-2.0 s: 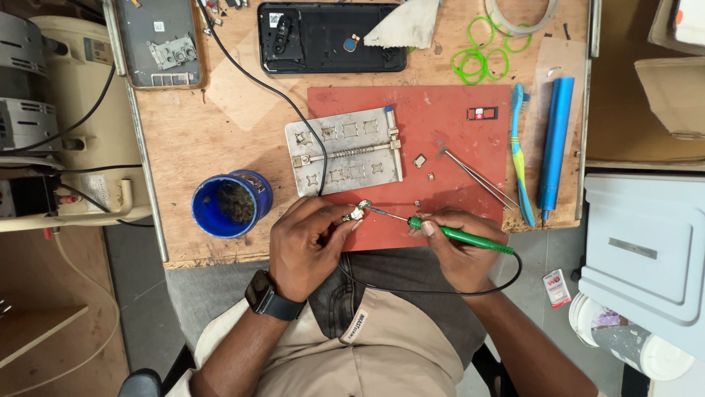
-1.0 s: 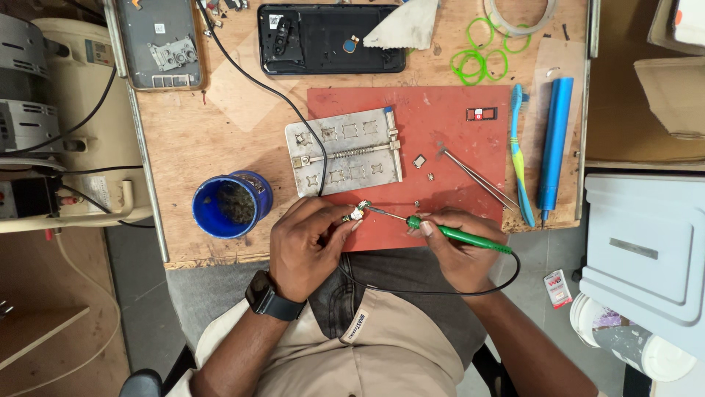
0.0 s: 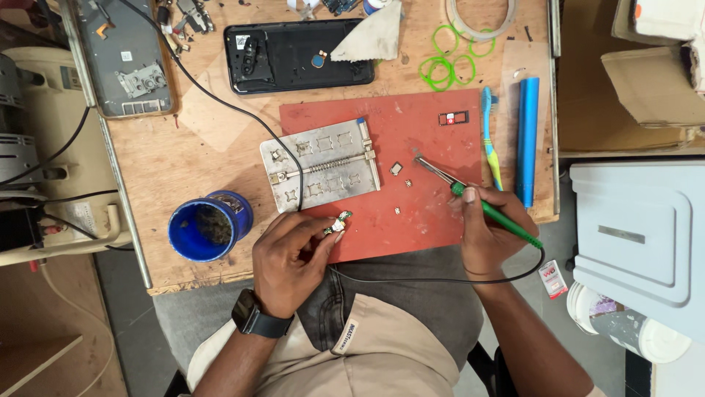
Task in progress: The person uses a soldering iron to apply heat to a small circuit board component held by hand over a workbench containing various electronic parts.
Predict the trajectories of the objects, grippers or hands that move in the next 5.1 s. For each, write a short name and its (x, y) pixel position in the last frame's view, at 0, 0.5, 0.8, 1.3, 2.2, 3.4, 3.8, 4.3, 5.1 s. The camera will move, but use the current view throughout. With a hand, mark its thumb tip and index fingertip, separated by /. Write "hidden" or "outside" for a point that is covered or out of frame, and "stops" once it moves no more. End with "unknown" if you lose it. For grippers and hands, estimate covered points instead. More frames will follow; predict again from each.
green soldering iron: (480, 203) (476, 199) (475, 200) (477, 209) (417, 241) (416, 243) (419, 241) stops
right hand: (471, 189)/(472, 194) (466, 187)/(468, 185) (465, 186)/(466, 184) (467, 193)/(469, 194) (400, 235)/(403, 233) (398, 235)/(402, 233) (403, 230)/(406, 233) (401, 232)/(405, 231) (407, 231)/(408, 230)

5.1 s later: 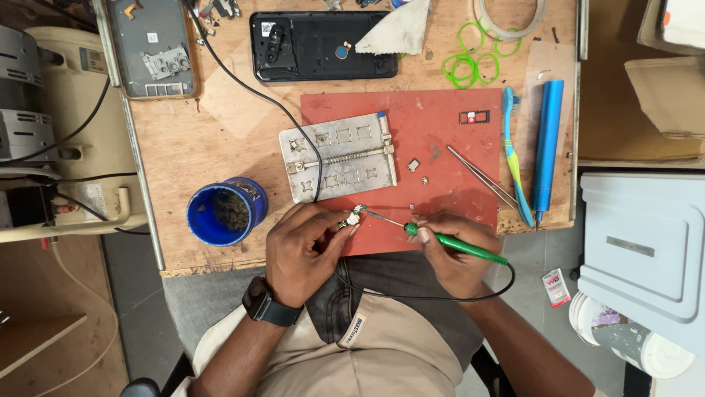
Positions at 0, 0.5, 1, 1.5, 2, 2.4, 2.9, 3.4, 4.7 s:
green soldering iron: (437, 237) (435, 236) (434, 236) (461, 227) (473, 218) (473, 212) stops
small green circuit board: (352, 217) (353, 217) (352, 217) (357, 222) (376, 283) (372, 305) (372, 314) (376, 325) (377, 357)
left hand: (352, 227)/(347, 213) (352, 226)/(348, 212) (351, 227)/(348, 213) (349, 239)/(347, 215) (358, 297)/(363, 260) (356, 325)/(350, 279) (357, 333)/(343, 285) (353, 331)/(346, 313) (346, 385)/(354, 378)
right hand: (423, 227)/(424, 226) (420, 226)/(423, 226) (420, 227)/(423, 227) (452, 217)/(452, 214) (464, 207)/(463, 203) (463, 201)/(462, 198) stops

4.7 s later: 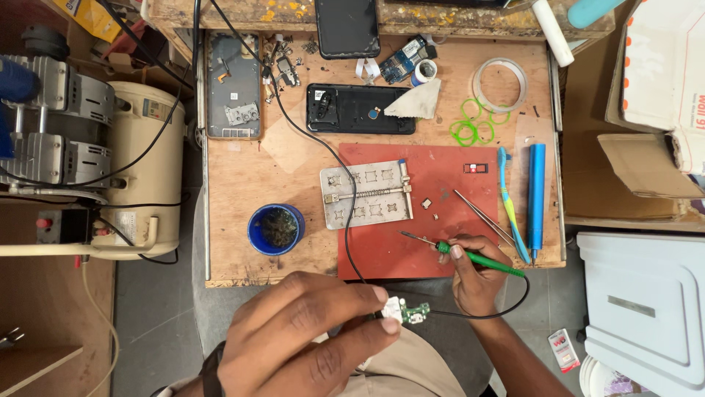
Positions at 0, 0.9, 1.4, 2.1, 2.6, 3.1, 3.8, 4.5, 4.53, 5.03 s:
small green circuit board: (400, 312) (401, 320) (402, 320) (412, 310) (411, 310) (412, 309) (413, 305) stops
left hand: (377, 338)/(387, 318) (400, 339)/(381, 335) (397, 339)/(390, 334) (393, 320)/(393, 308) (391, 322)/(392, 307) (388, 323)/(392, 305) (401, 326)/(394, 305) (402, 324)/(396, 307) (402, 323)/(396, 307) (404, 317)/(395, 305)

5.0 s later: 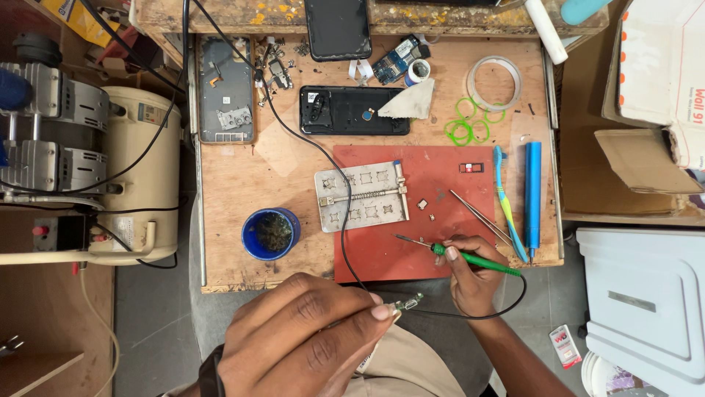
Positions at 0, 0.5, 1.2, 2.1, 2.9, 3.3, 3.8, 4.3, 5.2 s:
small green circuit board: (403, 304) (403, 303) (402, 302) (404, 301) (403, 301) (402, 302) (398, 307) (395, 313) (393, 326)

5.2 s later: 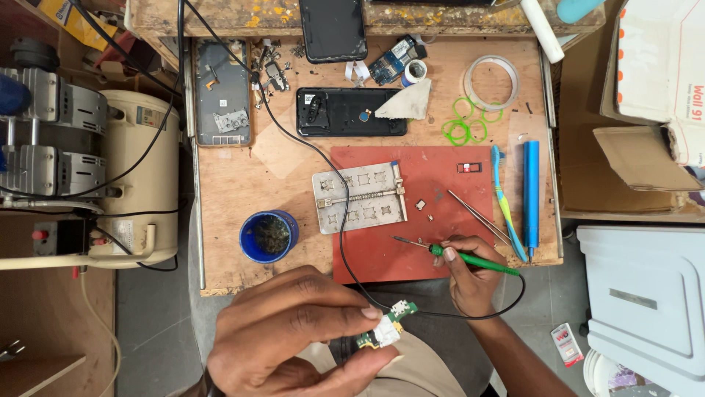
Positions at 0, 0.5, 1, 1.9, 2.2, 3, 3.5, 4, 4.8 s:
small green circuit board: (388, 326) (386, 329) (385, 328) (380, 321) (381, 322) (380, 319) (380, 317) (382, 311) (395, 304)
left hand: (394, 351)/(369, 314) (391, 348)/(367, 316) (387, 347)/(365, 312) (375, 337)/(364, 307) (371, 338)/(364, 308) (372, 335)/(362, 306) (373, 336)/(364, 304) (382, 332)/(367, 298) (388, 318)/(372, 302)

